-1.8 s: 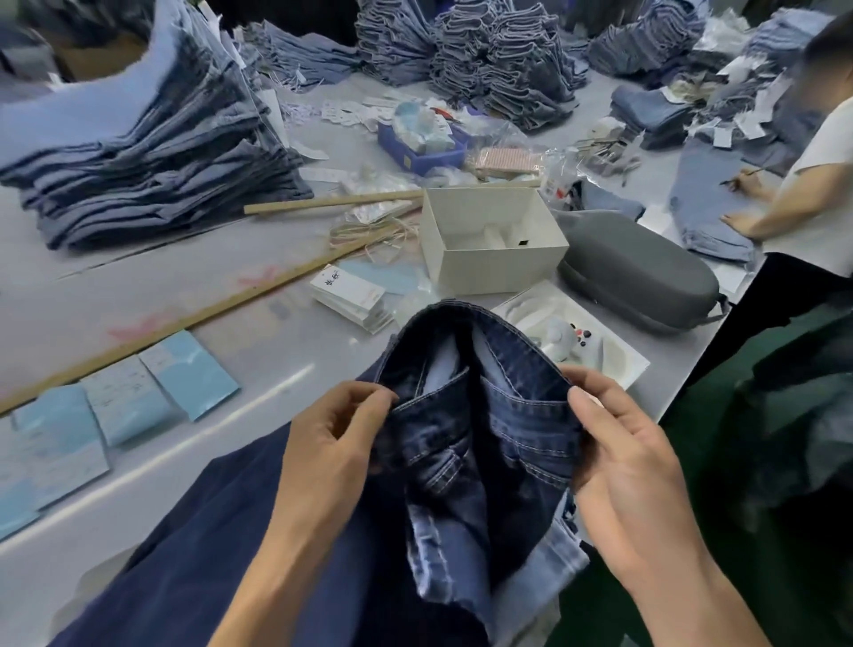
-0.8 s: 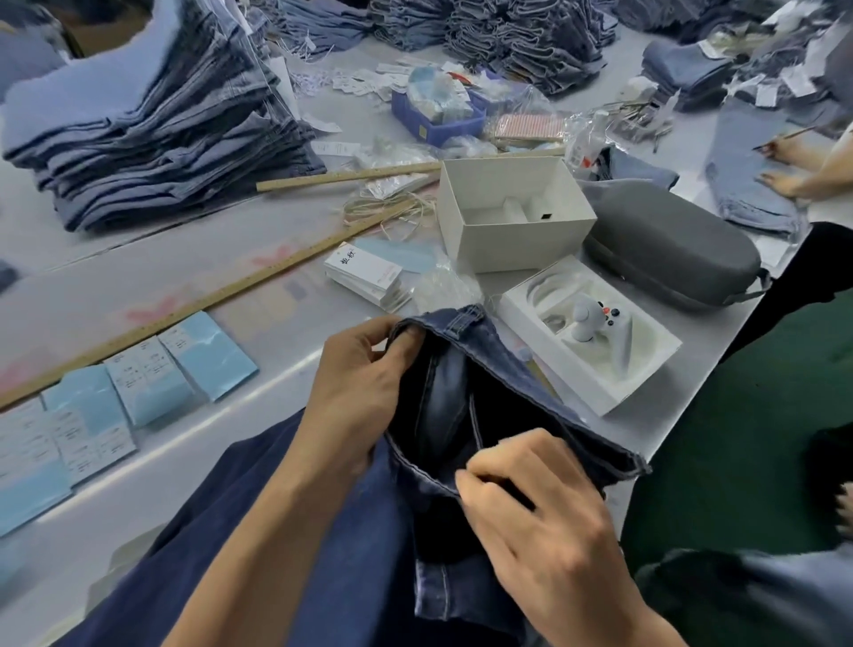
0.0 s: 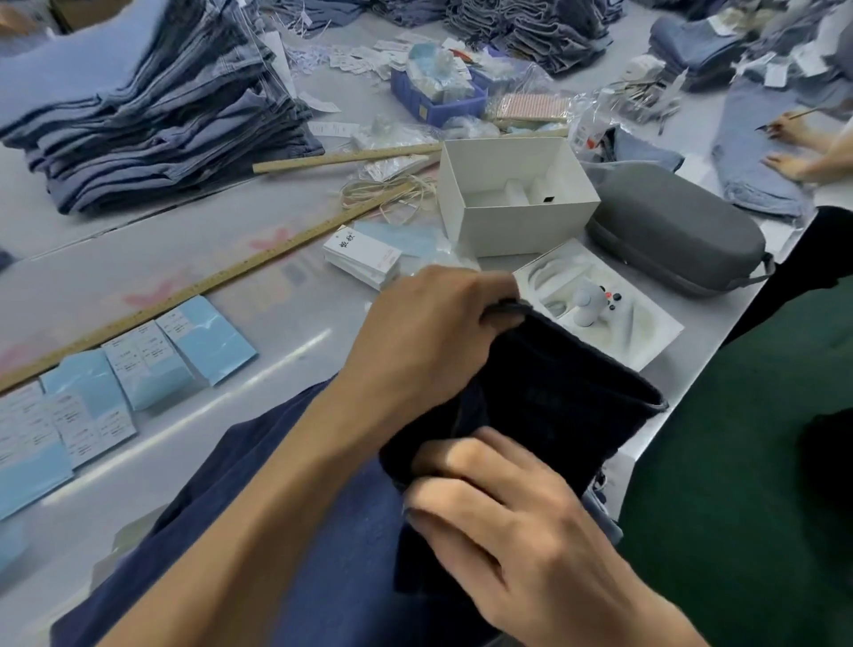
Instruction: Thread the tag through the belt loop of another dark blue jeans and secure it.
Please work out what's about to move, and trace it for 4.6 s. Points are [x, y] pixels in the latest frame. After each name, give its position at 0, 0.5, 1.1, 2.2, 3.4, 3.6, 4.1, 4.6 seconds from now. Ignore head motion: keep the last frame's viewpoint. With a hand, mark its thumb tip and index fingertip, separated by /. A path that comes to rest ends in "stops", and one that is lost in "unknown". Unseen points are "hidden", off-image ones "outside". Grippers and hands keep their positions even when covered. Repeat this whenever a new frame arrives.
dark blue jeans: [373, 520] [393, 468] [408, 473] [409, 496] [410, 477] [434, 471] [444, 455] [404, 465]
left hand: [519, 306]/[513, 301] [460, 275]/[477, 250] [493, 261]/[528, 256] [473, 424]/[505, 386] [468, 365]/[508, 349] [491, 383]/[546, 377] [489, 402]/[529, 394] [357, 327]/[373, 346]
right hand: [429, 486]/[414, 473] [511, 378]/[523, 326] [539, 458]/[539, 473] [554, 443]/[544, 436] [529, 381]/[529, 378] [536, 367]/[533, 357] [558, 358]/[546, 360] [590, 387]/[585, 376]

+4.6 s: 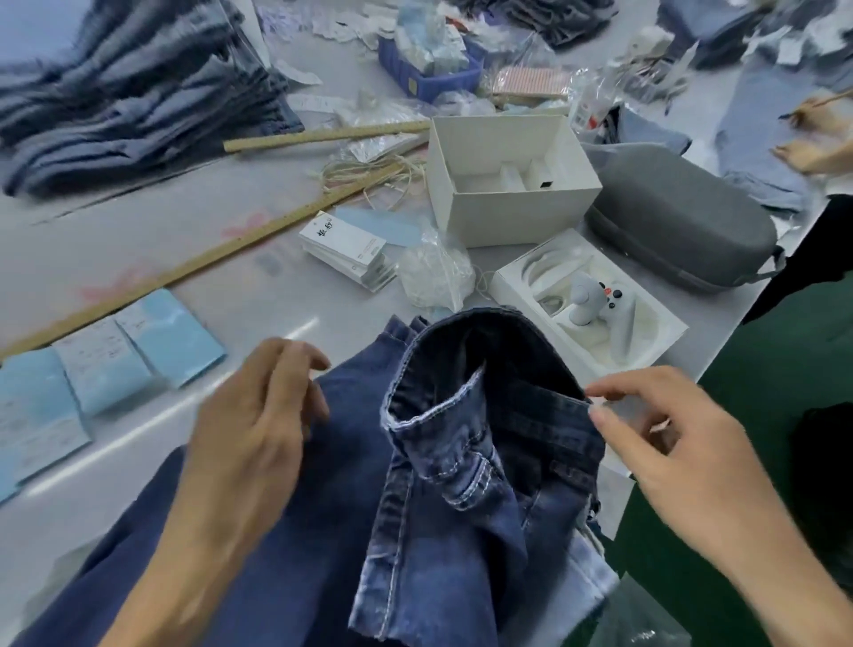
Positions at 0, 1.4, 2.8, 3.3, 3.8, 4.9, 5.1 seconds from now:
dark blue jeans: [367, 507] [244, 512] hidden hidden hidden hidden hidden
left hand: [303, 349]/[328, 367] [377, 476]/[365, 414] [161, 368]/[153, 352] [158, 370]/[148, 354] stops
right hand: [587, 415]/[581, 404] [350, 466]/[437, 367] [148, 333]/[139, 323] [148, 329]/[140, 314] [157, 326]/[146, 311] [139, 334]/[138, 327] [142, 330]/[145, 328]

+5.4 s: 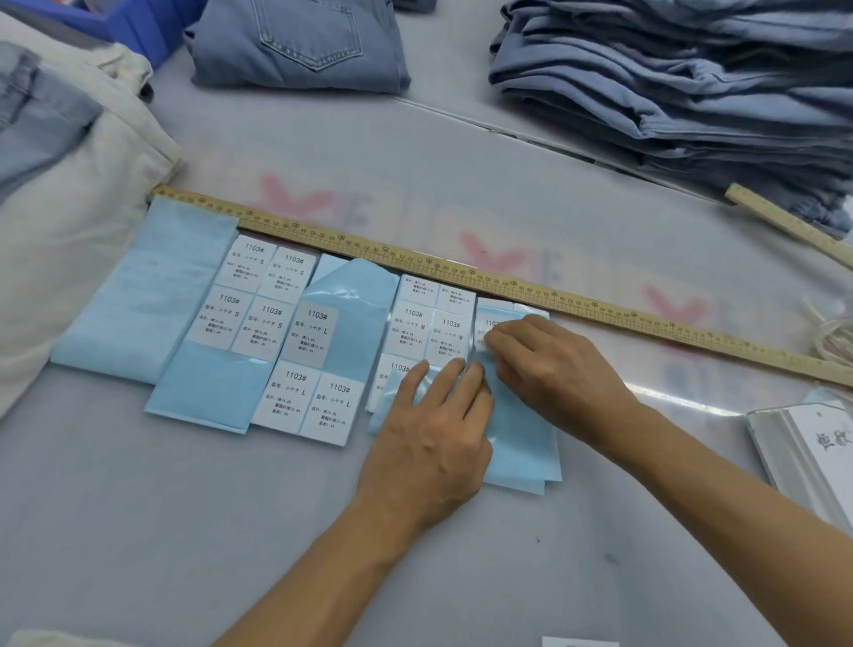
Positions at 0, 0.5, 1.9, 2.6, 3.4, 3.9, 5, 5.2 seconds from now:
small white size sticker: [488, 330] [488, 330] [488, 330] [488, 330] [503, 346] [502, 346] [509, 349] [497, 344]
light blue sticker backing sheet: [513, 416] [513, 416] [514, 412] [514, 426] [512, 418] [512, 409] [530, 413] [528, 410]
left hand: [470, 423]/[474, 387] [468, 424]/[473, 393] [475, 415]/[481, 404] [494, 328]/[498, 306] [504, 383]/[494, 360] [490, 369]/[489, 370] [512, 360]/[513, 363] [504, 352]/[507, 360]
right hand: [509, 348]/[508, 352] [487, 350]/[494, 336] [509, 379]/[518, 339] [512, 390]/[517, 359] [519, 394]/[535, 355] [540, 372]/[572, 350] [541, 363]/[519, 366] [540, 369]/[521, 374]

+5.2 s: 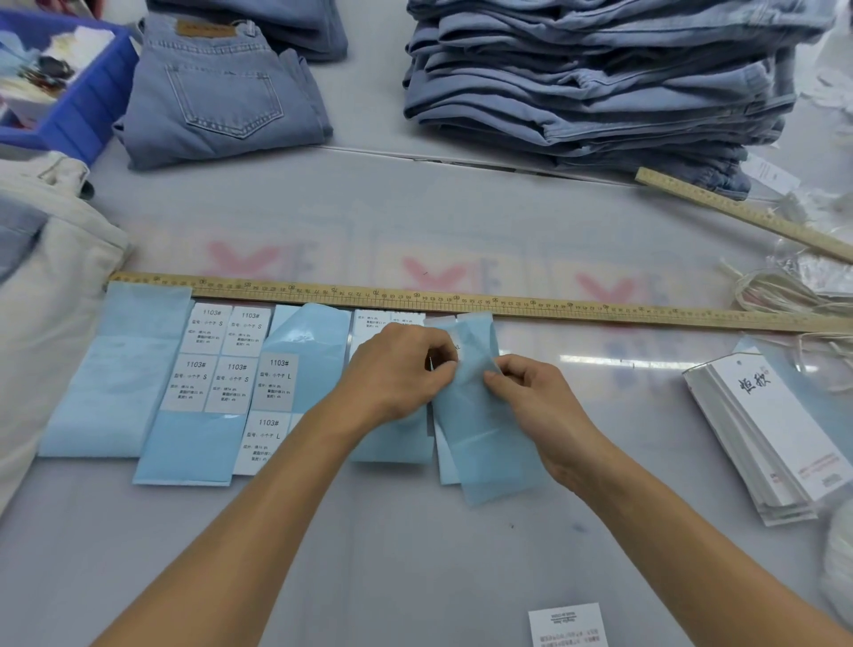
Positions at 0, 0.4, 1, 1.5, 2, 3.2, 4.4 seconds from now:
small white size sticker: [443, 358] [386, 297] [837, 364] outside outside outside hidden
light blue sticker backing sheet: [482, 411] [493, 404] [475, 388] stops
white paper hang tag: [778, 422] [778, 422] [778, 422] [778, 422] [771, 404] outside hidden
left hand: [451, 363]/[455, 370] [365, 299]/[371, 306] [827, 443]/[800, 427] outside [850, 486]/[833, 466] outside unknown
right hand: [487, 372]/[471, 379] [510, 367]/[517, 352] outside/[839, 429] outside outside outside unknown

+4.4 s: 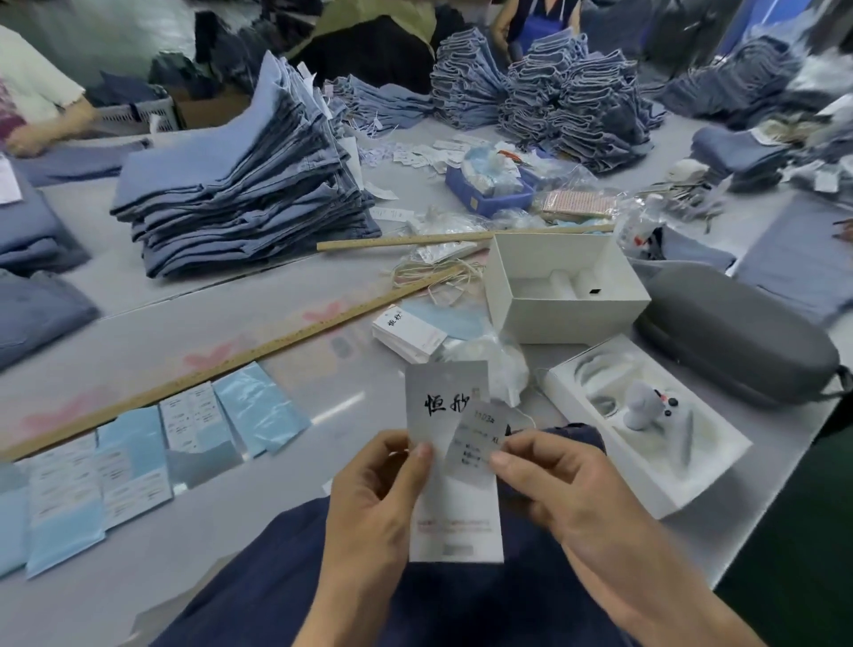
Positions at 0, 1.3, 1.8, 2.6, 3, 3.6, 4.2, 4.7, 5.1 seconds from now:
small white size sticker: [477, 442] [471, 567] [460, 476] [498, 445] [493, 458] [521, 447] [529, 458] [541, 473] [528, 466]
white paper hang tag: [453, 464] [468, 562] [454, 483] [489, 456] [487, 466] [519, 454] [526, 461] [537, 478] [528, 480]
thin white tag string: hidden [532, 415] [532, 415] [524, 409] [549, 387] [522, 388] [607, 407] [540, 410] [530, 409]
left hand: [431, 451]/[444, 448] [495, 517]/[481, 500] [450, 400]/[468, 405] [469, 394]/[469, 372] [467, 410]/[493, 399] [502, 405]/[506, 398] [523, 414]/[517, 410] [534, 414]/[526, 419] [513, 409]/[512, 391]
right hand: [493, 461]/[474, 462] [471, 591]/[468, 523] [585, 407]/[576, 407] [521, 442]/[523, 437] [540, 371]/[533, 356] [536, 396]/[530, 379] [685, 416]/[685, 399] [550, 437]/[542, 398] [535, 413]/[536, 412]

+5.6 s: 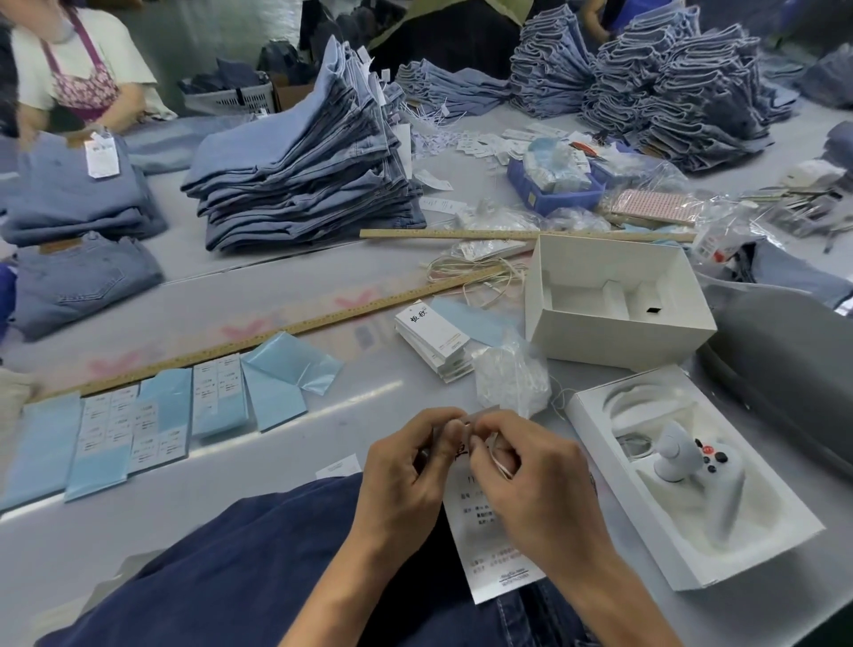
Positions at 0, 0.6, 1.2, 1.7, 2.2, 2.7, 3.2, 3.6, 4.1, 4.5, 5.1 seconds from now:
dark blue jeans: [313, 574] [313, 574] [313, 574] [313, 574] [453, 635] outside outside outside stops
small white size sticker: [477, 507] [484, 510] [537, 528] hidden hidden hidden hidden hidden outside outside outside
white paper hang tag: [482, 518] [489, 522] [538, 528] [714, 575] hidden hidden hidden hidden outside outside outside
thin white tag string: [490, 454] [468, 434] [550, 406] [852, 486] [728, 619] [611, 611] [625, 632] [613, 604] [563, 533] [621, 597] [650, 612]
left hand: [460, 424]/[471, 419] [431, 434]/[466, 431] [563, 380]/[548, 380] [714, 453]/[681, 434] [634, 629]/[612, 628] [583, 585]/[608, 594] [595, 597]/[605, 601] [601, 573]/[595, 580] [539, 454]/[521, 443] [650, 550]/[656, 557] [654, 608]/[635, 558]
right hand: [470, 443]/[464, 437] [475, 445]/[477, 444] [606, 390]/[613, 336] outside [744, 644]/[736, 646] [629, 620]/[626, 640] [606, 626]/[609, 617] outside/[639, 622] outside/[658, 613] [635, 625]/[634, 615] [671, 626]/[672, 595]

